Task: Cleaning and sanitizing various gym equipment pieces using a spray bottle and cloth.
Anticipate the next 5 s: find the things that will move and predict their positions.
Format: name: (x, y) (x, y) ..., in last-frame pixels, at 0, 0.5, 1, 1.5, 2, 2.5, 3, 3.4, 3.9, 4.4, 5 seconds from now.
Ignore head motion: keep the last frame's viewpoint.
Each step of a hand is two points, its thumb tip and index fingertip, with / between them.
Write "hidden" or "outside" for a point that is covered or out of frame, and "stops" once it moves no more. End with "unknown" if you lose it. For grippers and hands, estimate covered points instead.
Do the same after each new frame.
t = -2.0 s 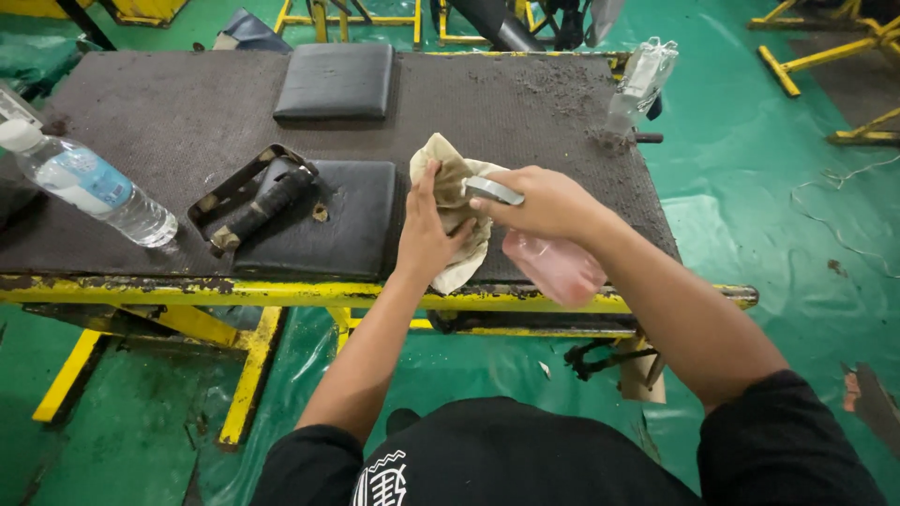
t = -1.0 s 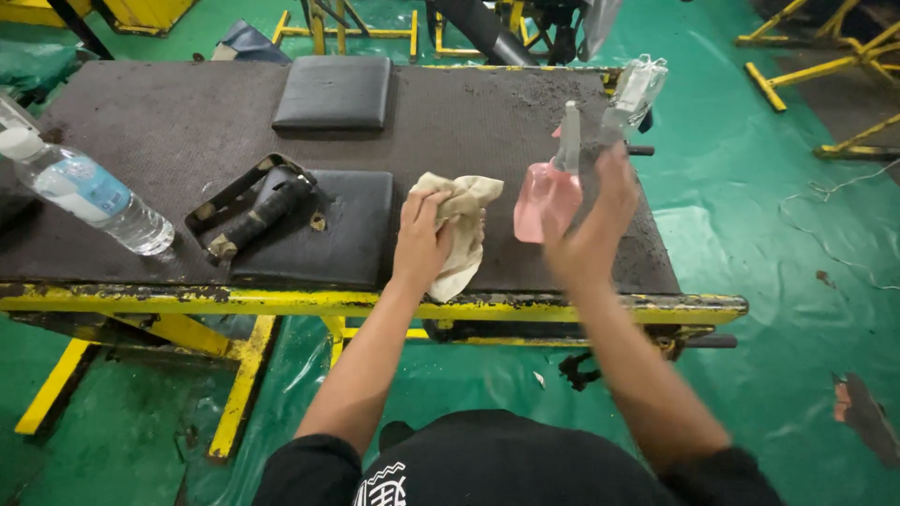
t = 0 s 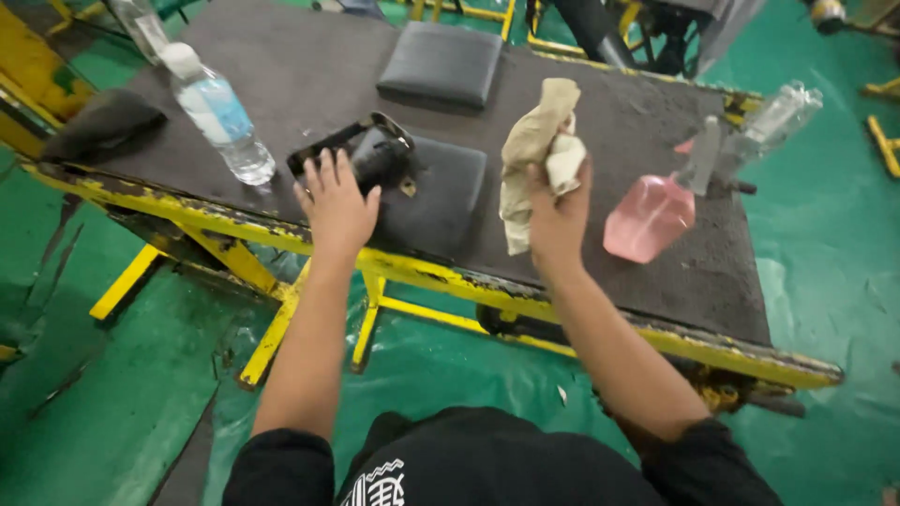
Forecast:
cream cleaning cloth: (539, 155) (418, 199) (411, 202) (520, 192) (421, 203) (416, 203) (428, 172) (444, 157) (471, 169) (491, 198) (524, 195)
black D-shaped cable handle: (354, 156) (339, 163) (329, 120) (385, 187) (389, 166) (386, 164) (372, 187) (377, 189) (385, 180) (374, 184) (384, 171)
left hand: (383, 189)/(347, 150) (371, 188)/(350, 178) (369, 164)/(340, 153) (414, 229)/(397, 192) (403, 229)/(371, 157) (404, 230)/(368, 155) (410, 230)/(381, 162) (409, 230)/(382, 164) (394, 212)/(372, 157) (465, 258)/(438, 187) (449, 221)/(426, 192)
right hand: (532, 169)/(560, 136) (413, 222)/(434, 195) (410, 220)/(428, 198) (519, 194)/(538, 200) (401, 222)/(392, 185) (411, 216)/(400, 188) (446, 183)/(438, 160) (450, 168)/(453, 143) (465, 181)/(489, 169) (489, 190)/(508, 189) (542, 184)/(558, 178)

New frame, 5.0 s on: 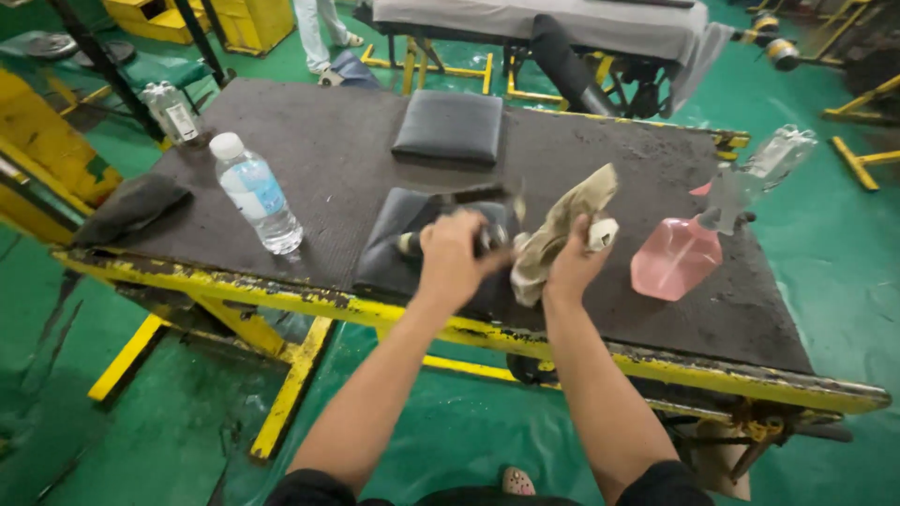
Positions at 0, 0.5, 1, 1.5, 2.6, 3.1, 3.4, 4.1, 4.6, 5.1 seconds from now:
cream cleaning cloth: (564, 229) (447, 170) (454, 156) (486, 155) (455, 193) (491, 178) (529, 207) (506, 235) (505, 246) (497, 162)
black D-shaped cable handle: (464, 218) (429, 203) (438, 200) (442, 189) (452, 221) (469, 209) (472, 206) (455, 232) (456, 223) (454, 191)
left hand: (509, 259)/(485, 234) (443, 196)/(425, 178) (447, 197)/(423, 182) (444, 192)/(422, 175) (430, 190)/(424, 160) (469, 228)/(449, 180) (475, 228)/(446, 172) (483, 218)/(466, 184) (477, 215)/(464, 188) (441, 201)/(428, 179)
right hand: (582, 217)/(594, 210) (464, 186)/(459, 142) (471, 166)/(479, 135) (480, 128)/(491, 126) (466, 203)/(460, 172) (507, 195)/(511, 168) (531, 177)/(537, 171) (522, 192)/(511, 187) (497, 215)/(500, 198) (503, 180)/(506, 159)

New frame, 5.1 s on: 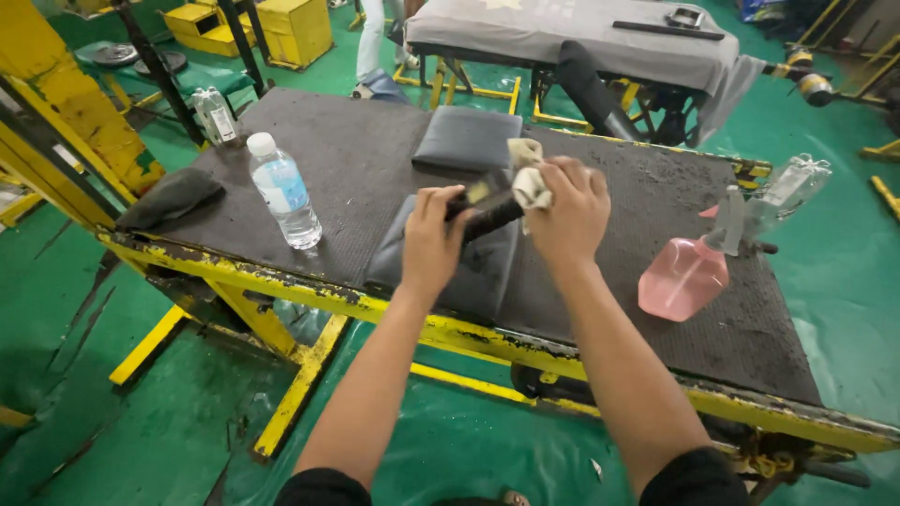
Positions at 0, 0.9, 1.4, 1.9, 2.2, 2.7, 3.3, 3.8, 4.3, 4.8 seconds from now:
cream cleaning cloth: (530, 177) (478, 228) (462, 209) (437, 279) (474, 283) (483, 269) (480, 290) (569, 278) (578, 270) (578, 270)
black D-shaped cable handle: (485, 204) (451, 246) (455, 257) (445, 236) (446, 237) (455, 241) (462, 239) (467, 252) (457, 247) (503, 350)
left hand: (472, 213)/(461, 191) (430, 227)/(415, 211) (420, 232)/(407, 203) (402, 217)/(397, 199) (417, 232)/(411, 208) (431, 236)/(437, 219) (434, 236)/(436, 217) (440, 247)/(430, 208) (432, 252)/(442, 222) (475, 367)/(486, 344)
right hand: (535, 196)/(540, 175) (491, 245)/(482, 225) (464, 210)/(456, 195) (442, 282)/(433, 271) (471, 314)/(440, 288) (496, 291)/(477, 261) (448, 312)/(433, 287) (524, 285)/(527, 242) (478, 276)/(510, 241) (552, 393)/(565, 347)

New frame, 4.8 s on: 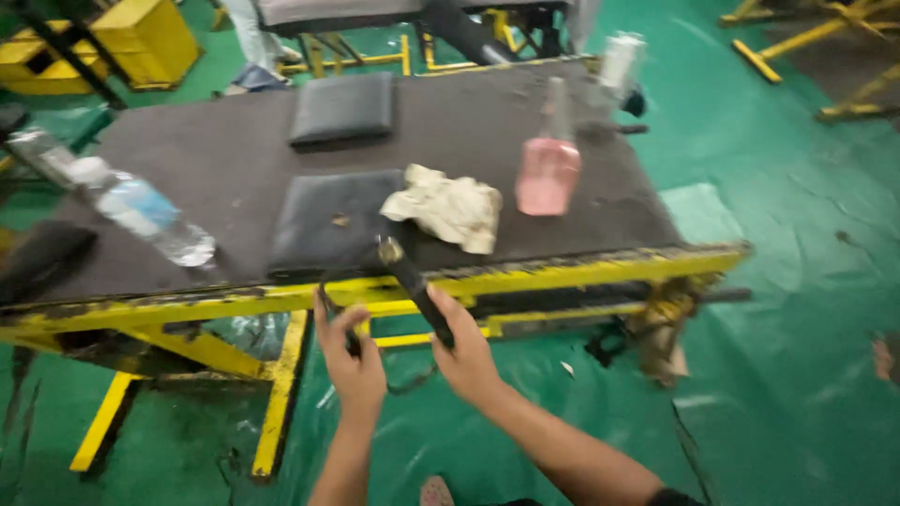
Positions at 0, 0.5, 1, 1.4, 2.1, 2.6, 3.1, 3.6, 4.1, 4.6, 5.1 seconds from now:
black D-shaped cable handle: (384, 312) (739, 434) (883, 431) (895, 353) outside (836, 190) (765, 120) (727, 58) (659, 38) (612, 0) outside
left hand: (364, 336)/(366, 312) (665, 436)/(684, 408) (788, 440)/(816, 406) (818, 380)/(828, 363) (843, 272)/(839, 259) (783, 231)/(775, 218) (725, 161)/(717, 157) (700, 98)/(684, 95) (636, 82)/(621, 76) (596, 37)/(584, 27) (565, 18)/(554, 6)
right hand: (441, 337)/(439, 292) (748, 486)/(757, 434) (880, 494)/(886, 451) outside/(889, 392) outside (861, 211)/(839, 205) (786, 129)/(772, 127) (736, 70)/(724, 71) (668, 50)/(657, 50) (615, 22)/(608, 16) (581, 5)/outside

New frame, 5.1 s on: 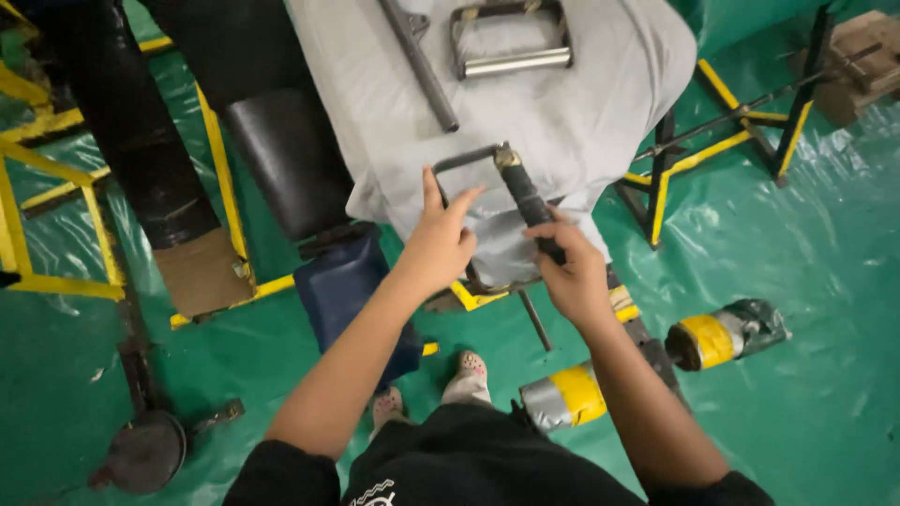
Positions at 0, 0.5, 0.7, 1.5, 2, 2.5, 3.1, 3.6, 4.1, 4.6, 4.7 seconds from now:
black D-shaped cable handle: (492, 214) (481, 15) (468, 35) outside hidden hidden hidden hidden hidden hidden hidden
left hand: (465, 232)/(479, 185) (446, 48)/outside (459, 88)/(440, 40) (397, 367)/(371, 327) outside/(269, 490) outside outside outside outside outside outside
right hand: (537, 254)/(533, 232) (514, 61)/(513, 37) (501, 63)/(497, 41) (397, 344)/(376, 326) (329, 485)/(308, 481) outside outside outside outside outside outside

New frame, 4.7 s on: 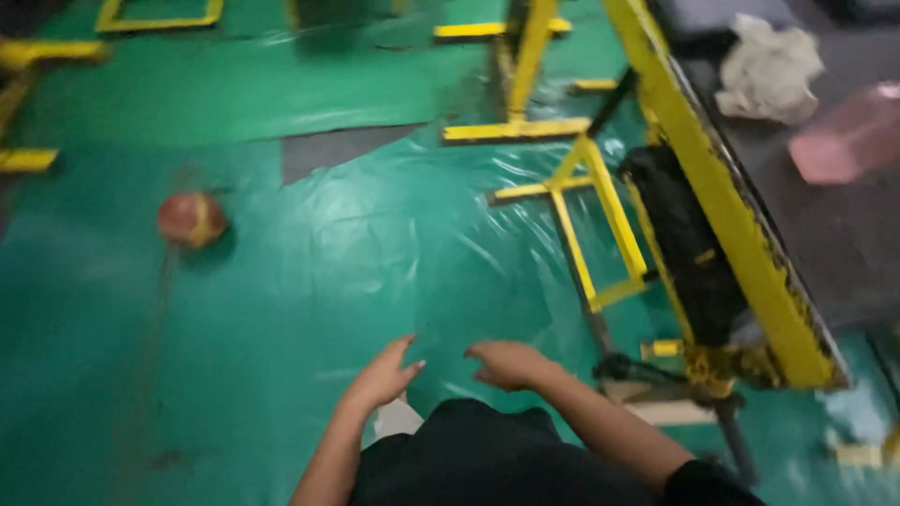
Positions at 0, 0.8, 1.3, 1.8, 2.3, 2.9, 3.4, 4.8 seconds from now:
cream cleaning cloth: (769, 70) (769, 70) (769, 70) (769, 70) (769, 70) (769, 70) (765, 5) (733, 0)
clear water bottle with blue label: hidden outside outside outside outside (754, 56) (743, 66) (737, 36)
left hand: (422, 361)/(413, 331) (477, 235)/(478, 220) (537, 119)/(540, 108) outside outside (698, 2)/outside (701, 23)/outside (702, 26)/(715, 29)
right hand: (476, 386)/(466, 363) (536, 238)/(533, 223) (579, 110)/(574, 96) (604, 56)/(603, 43) (583, 36)/(587, 22) (690, 77)/(742, 45) (734, 34)/(760, 11) (697, 54)/(718, 13)

